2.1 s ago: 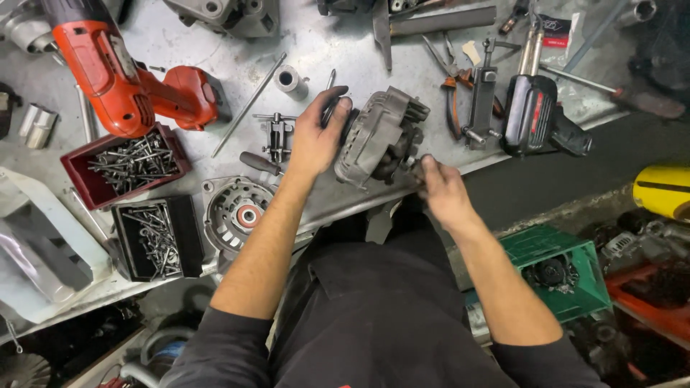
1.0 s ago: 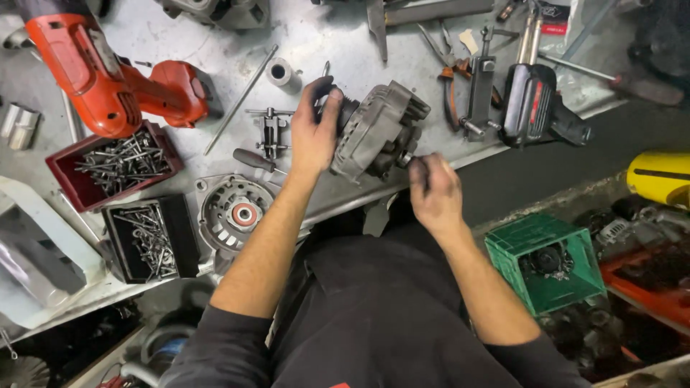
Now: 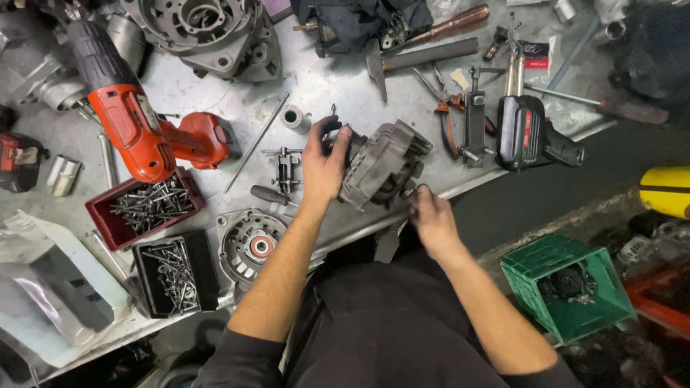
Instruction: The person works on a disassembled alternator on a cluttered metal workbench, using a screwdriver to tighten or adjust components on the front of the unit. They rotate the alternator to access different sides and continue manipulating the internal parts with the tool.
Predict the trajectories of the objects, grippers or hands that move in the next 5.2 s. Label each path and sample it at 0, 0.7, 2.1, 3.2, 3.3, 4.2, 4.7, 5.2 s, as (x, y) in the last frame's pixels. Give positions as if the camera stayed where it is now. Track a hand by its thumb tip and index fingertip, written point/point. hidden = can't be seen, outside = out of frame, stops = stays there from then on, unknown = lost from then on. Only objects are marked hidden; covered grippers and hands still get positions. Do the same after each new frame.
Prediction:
curled brown sandpaper strip: (416, 197) (419, 199) (418, 194) (427, 206) (429, 203) (458, 211) (452, 173) (452, 173)
right hand: (422, 190)/(410, 204) (413, 197)/(422, 196) (425, 185)/(424, 206) (437, 193)/(421, 197) (435, 192)/(424, 193) (461, 207)/(453, 204) (414, 199)/(422, 191) (420, 183)/(408, 193)

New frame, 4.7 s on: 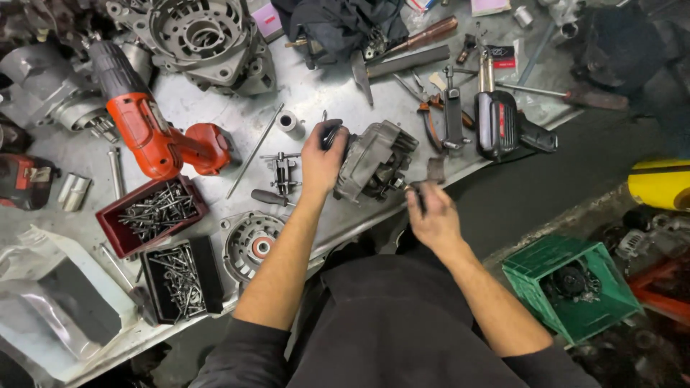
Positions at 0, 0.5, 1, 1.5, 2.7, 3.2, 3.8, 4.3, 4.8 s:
small dark abrasive piece: (417, 195) (412, 187) (416, 180) (415, 177) (413, 187) (423, 206) (413, 180) stops
left hand: (342, 131)/(338, 125) (342, 129)/(336, 123) (327, 155)/(322, 152) (377, 184)/(351, 135) (375, 189)/(350, 137) (374, 190)/(353, 142) (377, 187)/(348, 145) (376, 186)/(345, 142) (376, 185)/(347, 137)
right hand: (408, 195)/(416, 187) (413, 178)/(403, 190) (416, 176)/(416, 188) (415, 172)/(412, 175) (416, 181)/(412, 185) (411, 214)/(417, 204) (408, 195)/(421, 176) (419, 172)/(417, 174) (414, 178)/(414, 177)

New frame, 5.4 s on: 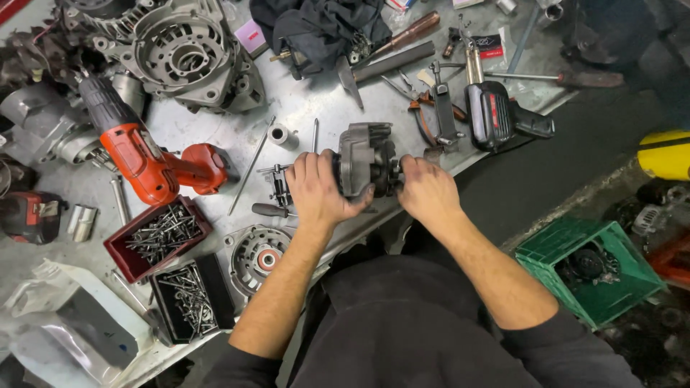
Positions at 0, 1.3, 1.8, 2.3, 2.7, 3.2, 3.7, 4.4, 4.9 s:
curled brown sandpaper strip: (432, 155) (432, 155) (432, 155) (432, 155) (432, 155) (432, 155) (432, 155) (433, 179) (415, 159)
small dark abrasive piece: (400, 172) (407, 182) (408, 205) (409, 185) (407, 183) (417, 184) (402, 175) hidden hidden
right hand: (406, 189)/(408, 168) (407, 172)/(406, 182) (396, 209)/(404, 205) (406, 186)/(406, 185) (408, 168)/(407, 183) (425, 173)/(409, 180) (404, 162)/(403, 177) (435, 181)/(438, 173) (403, 170)/(415, 152)

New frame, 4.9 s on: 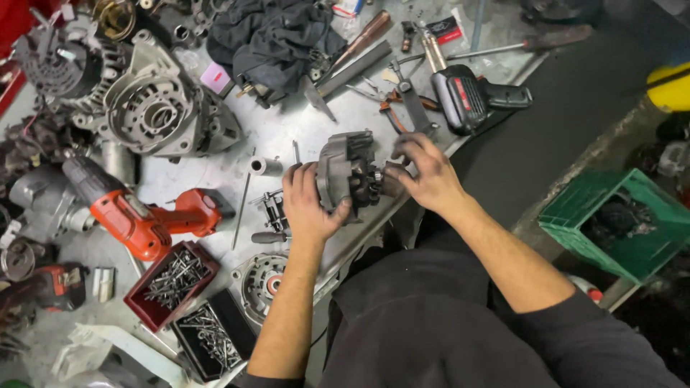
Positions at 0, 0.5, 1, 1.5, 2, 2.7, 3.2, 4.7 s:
curled brown sandpaper strip: (400, 157) (397, 176) (399, 178) (398, 189) (402, 187) (403, 187) (399, 184) (396, 189)
right hand: (390, 171)/(398, 151) (394, 175)/(397, 172) (397, 169)/(398, 175) (395, 180)/(399, 195) (403, 177)/(398, 195) (401, 178)/(405, 198) (391, 181)/(395, 187) (393, 192)/(394, 182)

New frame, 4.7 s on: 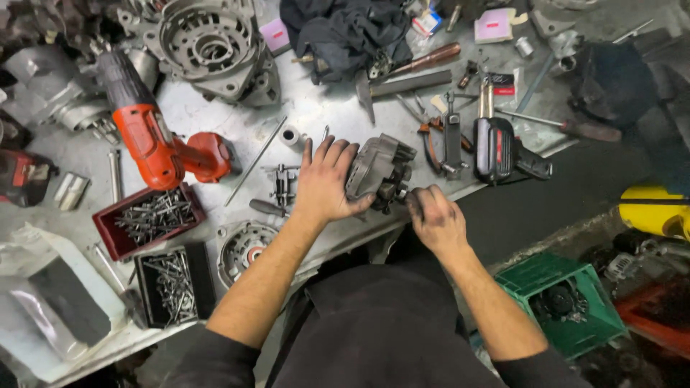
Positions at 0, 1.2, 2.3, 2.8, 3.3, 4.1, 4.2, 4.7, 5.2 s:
curled brown sandpaper strip: (412, 200) (415, 196) (421, 186) (421, 184) (421, 181) (424, 182) (422, 181) (423, 183) (420, 186)
left hand: (375, 197)/(352, 142) (376, 194)/(354, 142) (332, 130)/(329, 124) (329, 129)/(318, 152) (328, 137)/(317, 155) (334, 156)/(328, 148) (329, 143)/(316, 161) (334, 141)/(321, 166) (332, 148)/(327, 166)
right hand: (410, 202)/(414, 193) (418, 184)/(411, 201) (418, 189)/(420, 179) (419, 184)/(422, 177) (420, 181)/(426, 166) (421, 187)/(423, 173) (422, 188)/(423, 172) (422, 184)/(425, 174) (416, 185)/(420, 175)

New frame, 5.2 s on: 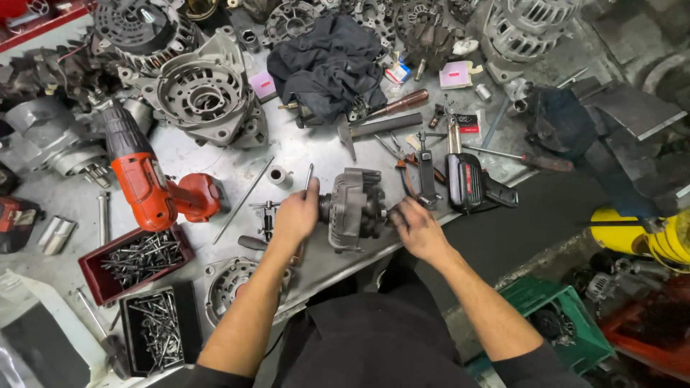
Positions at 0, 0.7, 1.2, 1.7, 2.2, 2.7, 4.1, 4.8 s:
curled brown sandpaper strip: (397, 217) (403, 223) (389, 178) (373, 125) stops
small dark abrasive piece: hidden hidden hidden (394, 216) (393, 215) (390, 216) (414, 262) (393, 211)
left hand: (314, 185)/(311, 203) (323, 168)/(310, 192) (324, 178)/(315, 185) (324, 216)/(324, 201) (321, 238)/(318, 210) (312, 231)/(317, 202) (323, 266)/(317, 235) (313, 228)/(320, 199)
right hand: (394, 216)/(396, 207) (406, 235)/(404, 220) (397, 227)/(407, 210) (397, 206)/(395, 213) (395, 212)/(391, 211) (397, 222)/(398, 217) (404, 266)/(403, 268) (392, 211)/(391, 203)

